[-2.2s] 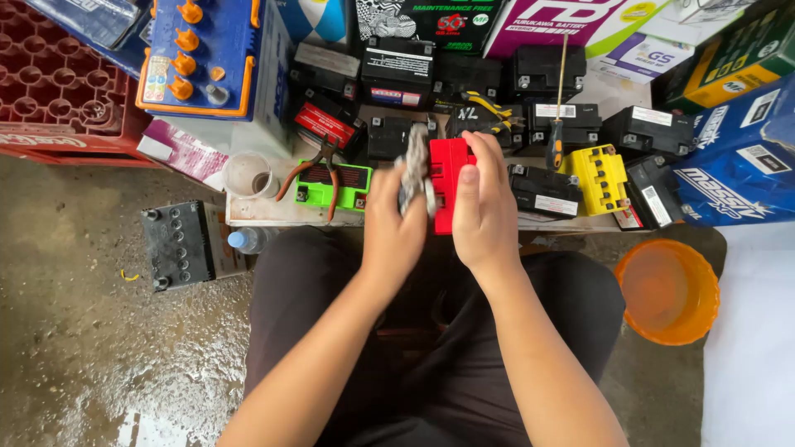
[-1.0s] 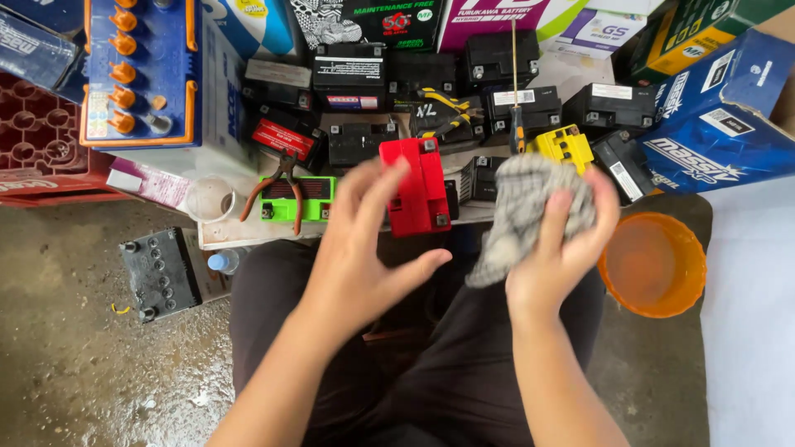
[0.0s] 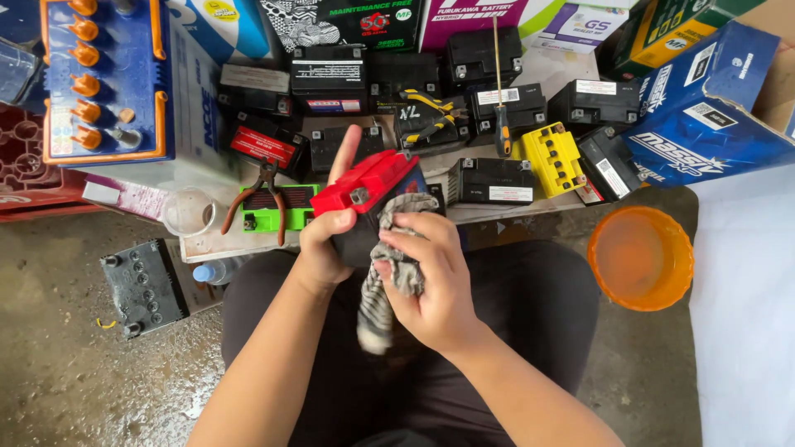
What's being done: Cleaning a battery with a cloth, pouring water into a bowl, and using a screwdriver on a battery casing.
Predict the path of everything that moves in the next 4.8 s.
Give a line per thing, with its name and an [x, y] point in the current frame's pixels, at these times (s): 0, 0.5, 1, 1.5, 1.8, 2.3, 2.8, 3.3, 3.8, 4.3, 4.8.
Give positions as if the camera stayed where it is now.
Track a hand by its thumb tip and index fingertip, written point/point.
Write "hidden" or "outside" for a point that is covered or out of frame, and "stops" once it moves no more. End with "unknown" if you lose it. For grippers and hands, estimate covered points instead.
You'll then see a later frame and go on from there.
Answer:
red-topped battery: [370, 199] [378, 195] [389, 187] [396, 183] [424, 179] [432, 192] [414, 206] [398, 191] [384, 176] [397, 182] [397, 198]
checkered cloth: [395, 261] [406, 237] [416, 228] [430, 232] [476, 208] [497, 215] [470, 195] [449, 199] [429, 208] [441, 209] [455, 210]
left hand: [352, 215]/[352, 129] [380, 211]/[366, 136] [389, 196]/[367, 143] [383, 187]/[360, 139] [366, 191]/[358, 143] [417, 196]/[384, 132] [415, 217]/[389, 151] [396, 198]/[365, 147] [389, 199]/[326, 132] [406, 214]/[359, 137] [405, 241]/[370, 167]
right hand: [376, 261]/[385, 234] [391, 237]/[408, 214] [397, 250]/[398, 230] [433, 224]/[445, 195] [487, 186]/[511, 169] [515, 167]/[516, 160] [487, 173]/[497, 144] [466, 180]/[469, 154] [427, 194]/[448, 149] [444, 195]/[460, 159] [459, 203]/[480, 176]

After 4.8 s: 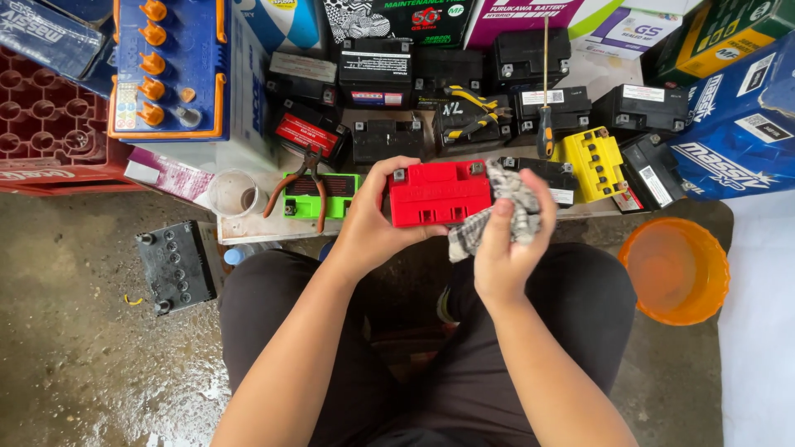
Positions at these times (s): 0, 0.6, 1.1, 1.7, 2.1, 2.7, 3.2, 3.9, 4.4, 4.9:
red-topped battery: [440, 194] [408, 198] [403, 200] [419, 198] [400, 196] [440, 197] [406, 200] [438, 200] [424, 194] [424, 194]
checkered cloth: [499, 209] [437, 194] [456, 192] [452, 204] [448, 188] [526, 206] [448, 191] [491, 212] [454, 291] [425, 251]
left hand: [445, 236]/[416, 161] [435, 231]/[410, 144] [431, 231]/[367, 137] [437, 232]/[371, 136] [427, 231]/[371, 137] [443, 235]/[388, 145] [428, 236]/[372, 146] [432, 242]/[373, 146] [451, 274]/[440, 214] [425, 247]/[451, 261]
right hand: [504, 201]/[528, 176] [419, 213]/[424, 182] [422, 215]/[410, 184] [457, 211]/[443, 173] [424, 234]/[402, 198] [550, 194]/[555, 179] [421, 218]/[411, 194] [488, 201]/[491, 186] [467, 341]/[464, 247] [396, 330]/[420, 272]

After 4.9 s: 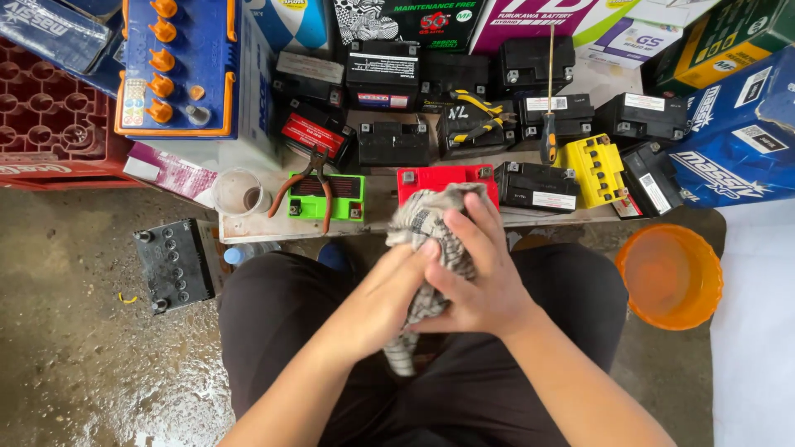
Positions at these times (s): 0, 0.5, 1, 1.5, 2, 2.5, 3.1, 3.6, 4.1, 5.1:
red-topped battery: [447, 183] [447, 183] [419, 196] [428, 194] [425, 195] [429, 196] [413, 197] [427, 198] [434, 199] [438, 199]
checkered cloth: [432, 248] [481, 186] [442, 189] [469, 170] [463, 176] [474, 182] [452, 173] [476, 181] [483, 190] [484, 185]
left hand: [432, 244]/[457, 259] [414, 235]/[370, 151] [435, 238]/[413, 172] [430, 240]/[415, 170] [430, 240]/[415, 169] [429, 242]/[417, 171] [424, 241]/[416, 171] [430, 241]/[417, 170] stops
right hand: [401, 327]/[429, 268] [497, 194]/[476, 164] [440, 189]/[438, 162] [451, 182]/[442, 175] [456, 187]/[442, 174] [462, 188]/[452, 175] [432, 184]/[419, 172] [455, 189]/[446, 177] [474, 191]/[466, 178] [475, 191]/[466, 180]

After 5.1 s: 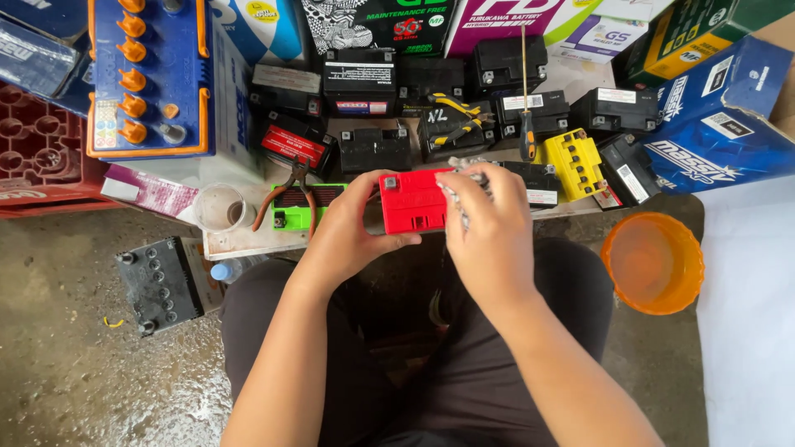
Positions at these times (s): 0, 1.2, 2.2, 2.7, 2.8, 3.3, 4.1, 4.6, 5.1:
red-topped battery: [417, 201] [451, 195] [459, 197] [425, 205] [423, 207] [423, 207] [472, 179] [619, 52] [596, 60]
checkered cloth: [465, 184] [420, 181] [410, 176] [494, 224] [511, 219] [349, 153] [364, 129] [451, 164] [461, 172]
left hand: [417, 244]/[398, 174] [408, 243]/[396, 177] [408, 239]/[394, 181] [415, 248]/[396, 171] [420, 252]/[381, 154] [322, 163]/[314, 125] [346, 125]/[345, 105] [449, 161]/[444, 131] [461, 171]/[455, 144]
right hand: [456, 190]/[446, 180] [399, 206]/[379, 194] [383, 196]/[371, 189] [491, 212]/[492, 195] [535, 202]/[535, 183] [472, 235]/[456, 122] [454, 222]/[468, 146] [593, 95]/[635, 21] [586, 96]/[604, 37]

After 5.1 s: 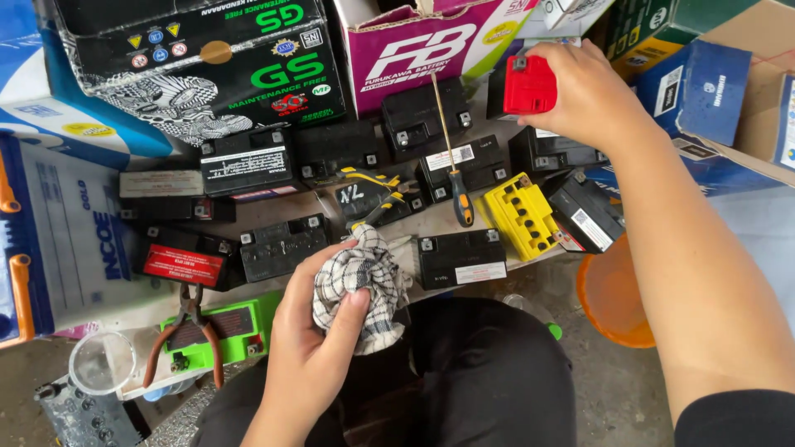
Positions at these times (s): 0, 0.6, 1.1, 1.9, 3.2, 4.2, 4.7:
red-topped battery: [524, 86] [505, 92] [521, 100] stops
checkered cloth: [363, 288] [343, 274] [318, 277] [341, 284] [328, 279] [421, 266] [389, 178]
clear plastic bottle: [174, 386] [174, 386] [174, 386] [174, 386] outside [211, 296] [216, 275]
blue bottle cap: [153, 394] [153, 394] [153, 394] hidden outside [102, 316] [166, 266]
left hand: [360, 292]/[354, 248] [346, 278]/[328, 238] [296, 277]/[296, 252] outside/[46, 440] outside [172, 306]/[141, 263] [227, 260]/[176, 204]
right hand: [521, 127]/[529, 57] [504, 133]/[511, 65] [491, 182]/[513, 131] [328, 326]/[322, 250] [319, 299]/[316, 260] [451, 238]/[455, 245] [424, 142]/[428, 141]

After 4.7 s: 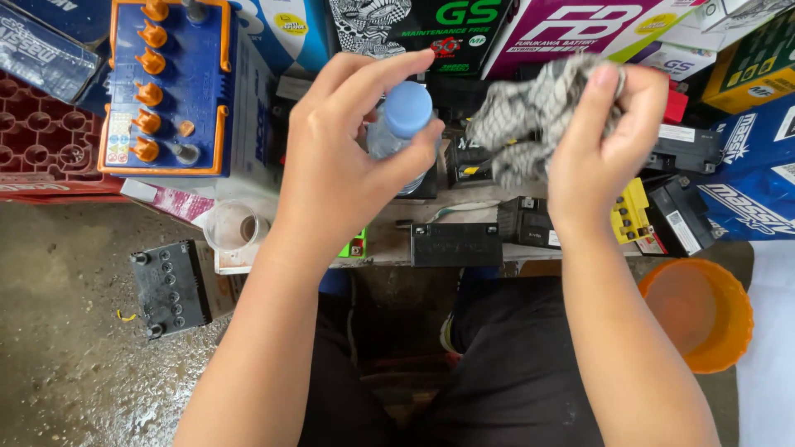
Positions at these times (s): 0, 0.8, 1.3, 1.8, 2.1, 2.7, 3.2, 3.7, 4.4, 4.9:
checkered cloth: [544, 114] [475, 113] stops
clear plastic bottle: [395, 149] [403, 144] [406, 141] [407, 135] [409, 132] [407, 132] [404, 140] stops
blue bottle cap: [407, 107] [416, 107] [416, 99] [424, 84] [528, 120] [463, 240] stops
left hand: [433, 126]/[431, 59] [449, 175]/[420, 85] [428, 171]/[428, 82] [439, 163]/[428, 93] [448, 174]/[427, 70] [444, 172]/[422, 78] [445, 196]/[385, 39] [303, 247]/[202, 122] [283, 177]/[250, 140] [192, 165]/[138, 141]
right hand: [609, 75]/[602, 81] [457, 100]/[439, 59] [397, 124]/[428, 46] [419, 109]/[440, 15] [510, 140]/[545, 46] [458, 258]/[454, 216] [467, 284]/[472, 238] [561, 267]/[570, 243] [462, 269]/[473, 224] [467, 268]/[477, 228]

